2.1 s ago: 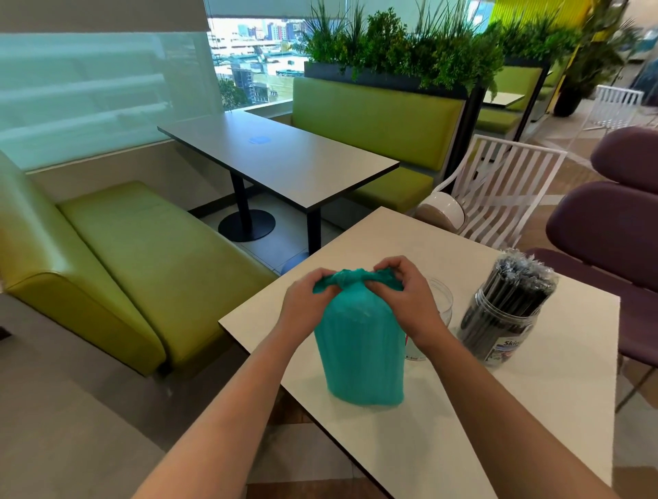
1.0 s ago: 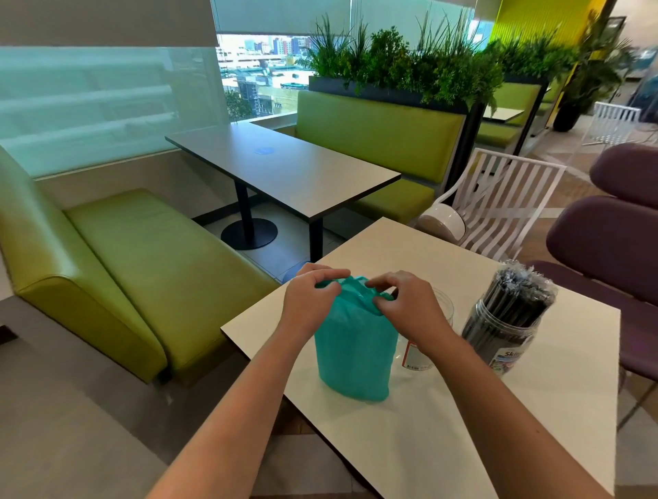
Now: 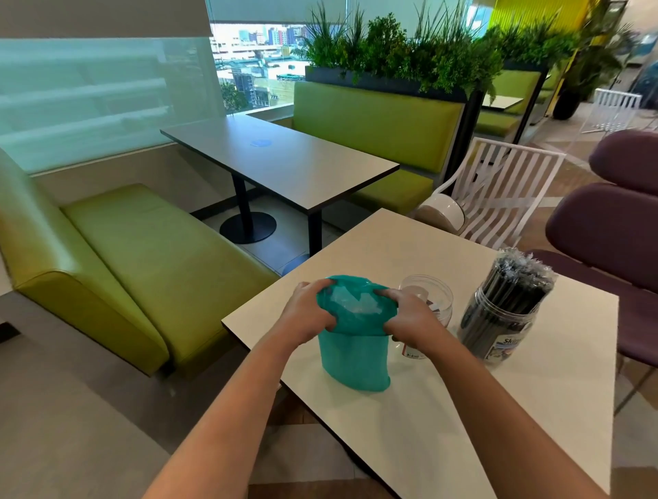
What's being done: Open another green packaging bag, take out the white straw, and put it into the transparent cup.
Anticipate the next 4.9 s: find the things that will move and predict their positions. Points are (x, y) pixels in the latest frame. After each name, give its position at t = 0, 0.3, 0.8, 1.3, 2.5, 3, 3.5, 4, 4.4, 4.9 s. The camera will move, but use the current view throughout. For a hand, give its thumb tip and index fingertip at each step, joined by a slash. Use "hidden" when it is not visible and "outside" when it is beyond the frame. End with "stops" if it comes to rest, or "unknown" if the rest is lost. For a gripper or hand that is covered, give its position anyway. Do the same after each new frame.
left hand: (329, 325)/(332, 282) (326, 333)/(336, 286) (332, 331)/(331, 277) (327, 286)/(328, 279) (321, 304)/(327, 298) (352, 300)/(337, 292) (350, 335)/(331, 286) (361, 349)/(331, 299) (373, 325)/(333, 268) (369, 324)/(335, 276)
right hand: (388, 330)/(375, 287) (372, 343)/(367, 293) (369, 334)/(375, 292) (365, 280)/(365, 279) (371, 289)/(369, 289) (376, 297)/(373, 289) (383, 330)/(377, 315) (387, 335)/(387, 327) (385, 340)/(382, 329) (367, 326)/(379, 301)

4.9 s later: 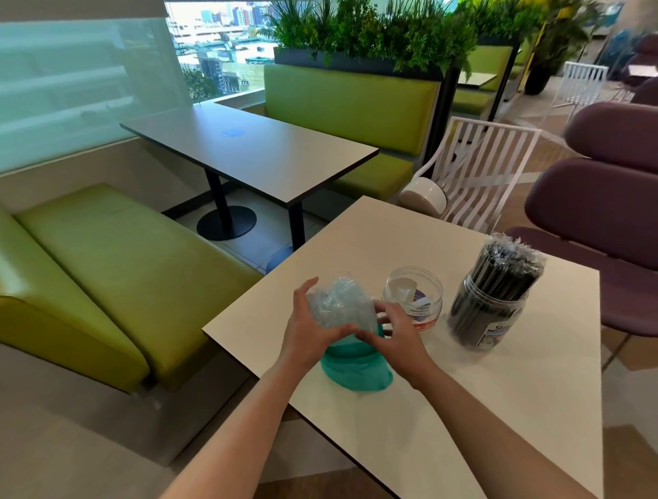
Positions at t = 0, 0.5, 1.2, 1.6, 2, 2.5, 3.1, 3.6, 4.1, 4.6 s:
bunch of wrapped white straws: hidden (379, 311) (396, 278) (457, 225) (426, 284) (417, 281) (409, 276) stops
left hand: (359, 327)/(319, 278) (373, 354)/(329, 305) (365, 331)/(321, 294) (364, 329)/(320, 297) (367, 333)/(322, 300) (369, 332)/(323, 300) (367, 330)/(321, 298) (365, 330)/(321, 298) (360, 330)/(320, 299) (359, 335)/(318, 299)
right hand: (357, 328)/(367, 301) (365, 323)/(365, 307) (380, 267)/(386, 262) (454, 204)/(459, 205) (411, 282)/(423, 276) (402, 286)/(412, 277) (392, 271)/(404, 269) (401, 268)/(415, 251) (393, 274)/(411, 256) (350, 310)/(359, 300)

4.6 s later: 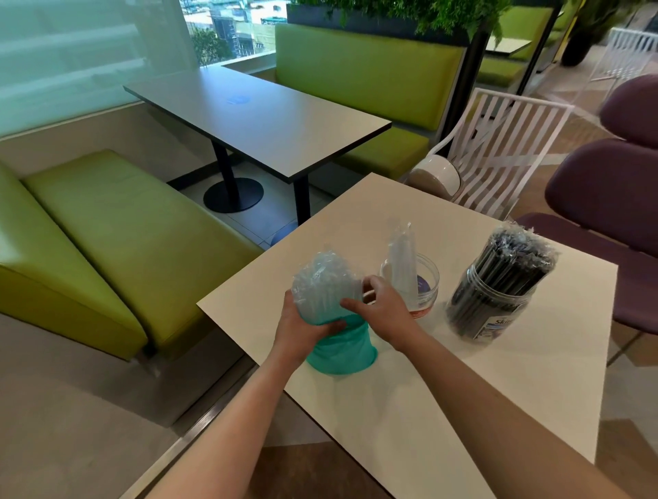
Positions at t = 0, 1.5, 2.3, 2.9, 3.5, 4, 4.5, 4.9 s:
green plastic bag of straws: (341, 340) (353, 336) (356, 336) (355, 332) (356, 328) (353, 329) (353, 337) (353, 338)
bunch of wrapped white straws: hidden (374, 274) (393, 272) (424, 221) (407, 262) (399, 265) hidden hidden
left hand: (349, 323)/(309, 283) (362, 307)/(321, 280) (367, 309)/(322, 281) (363, 305)/(319, 277) (365, 303)/(320, 276) (360, 304)/(316, 277) (359, 313)/(323, 283) (360, 305)/(322, 281)
right hand: (341, 296)/(352, 286) (362, 277)/(363, 277) (374, 275)/(374, 276) (425, 182)/(423, 179) (397, 251)/(408, 246) (386, 271)/(410, 248) (354, 296)/(364, 280) (355, 294)/(367, 283)

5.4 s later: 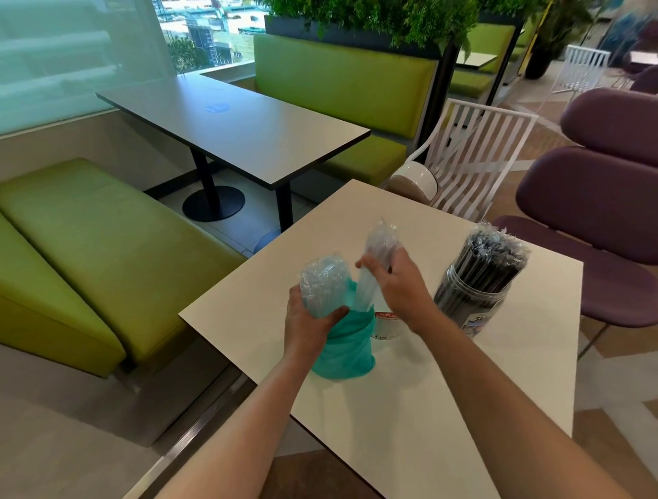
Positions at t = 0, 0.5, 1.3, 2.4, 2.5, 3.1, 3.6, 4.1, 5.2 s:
bunch of wrapped white straws: (374, 265) (421, 205) (395, 260) hidden hidden hidden hidden hidden hidden
bunch of wrapped white straws: hidden hidden hidden hidden hidden (373, 289) (378, 277) (427, 206) (386, 258)
right hand: (363, 253)/(369, 251) (425, 170)/(428, 173) (383, 267)/(402, 251) (344, 300)/(346, 274) (342, 302)/(349, 280) (360, 288)/(361, 283) (369, 275)/(370, 268) (444, 175)/(453, 168) (363, 251)/(373, 235)

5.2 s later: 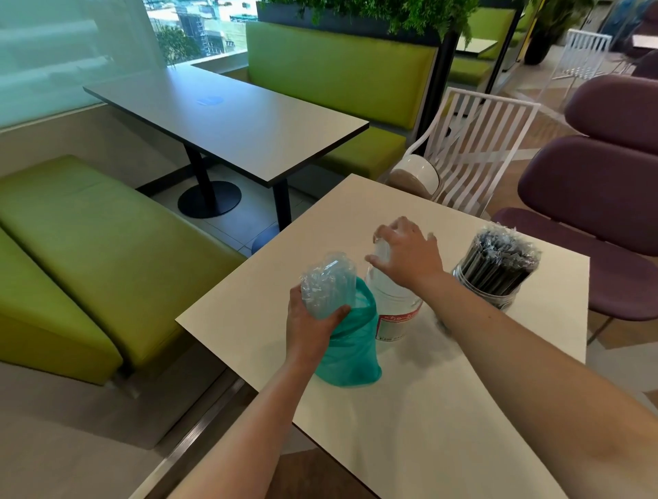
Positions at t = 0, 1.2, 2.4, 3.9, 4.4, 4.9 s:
green plastic bag of straws: (347, 333) (350, 339) (349, 347) (353, 347) (346, 339) (344, 339)
bunch of wrapped white straws: hidden hidden hidden (383, 281) (423, 217) (392, 265)
right hand: (366, 254)/(376, 237) (382, 269)/(432, 225) (359, 303)/(368, 274) (368, 276)/(368, 279) (430, 177)/(438, 170) (374, 256)/(386, 256)

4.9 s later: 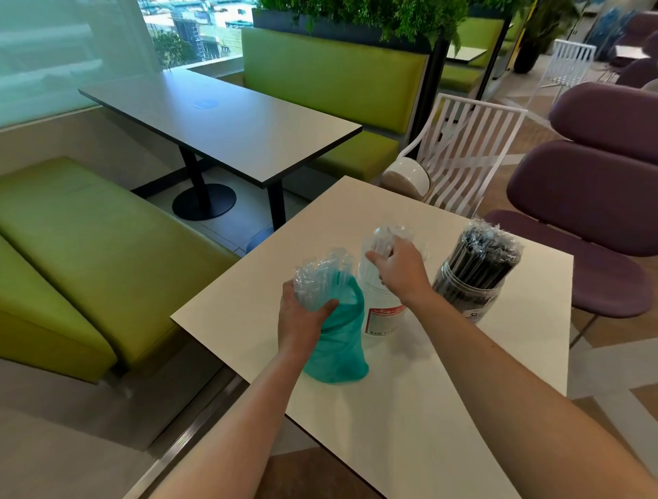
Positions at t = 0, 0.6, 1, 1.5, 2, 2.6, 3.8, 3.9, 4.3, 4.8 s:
green plastic bag of straws: (336, 331) (335, 331) (333, 334) (333, 339) (342, 336) (345, 333) (343, 336) (343, 337) (341, 340) (343, 346)
bunch of wrapped white straws: hidden hidden hidden (350, 281) (376, 271) (414, 217) (380, 264) (378, 265) hidden hidden
left hand: (339, 296)/(304, 279) (336, 296)/(302, 279) (336, 297)/(302, 279) (336, 302)/(304, 280) (343, 298)/(308, 280) (345, 297)/(311, 280) (344, 299)/(309, 282) (342, 301)/(307, 282) (343, 306)/(310, 285) (343, 310)/(317, 285)
right hand: (364, 250)/(377, 251) (366, 244)/(368, 233) (345, 285)/(355, 266) (341, 287)/(347, 278) (365, 263)/(369, 264) (423, 184)/(428, 186) (377, 256)/(378, 240) (376, 259)/(377, 241) (354, 297)/(358, 284) (344, 300)/(347, 292)

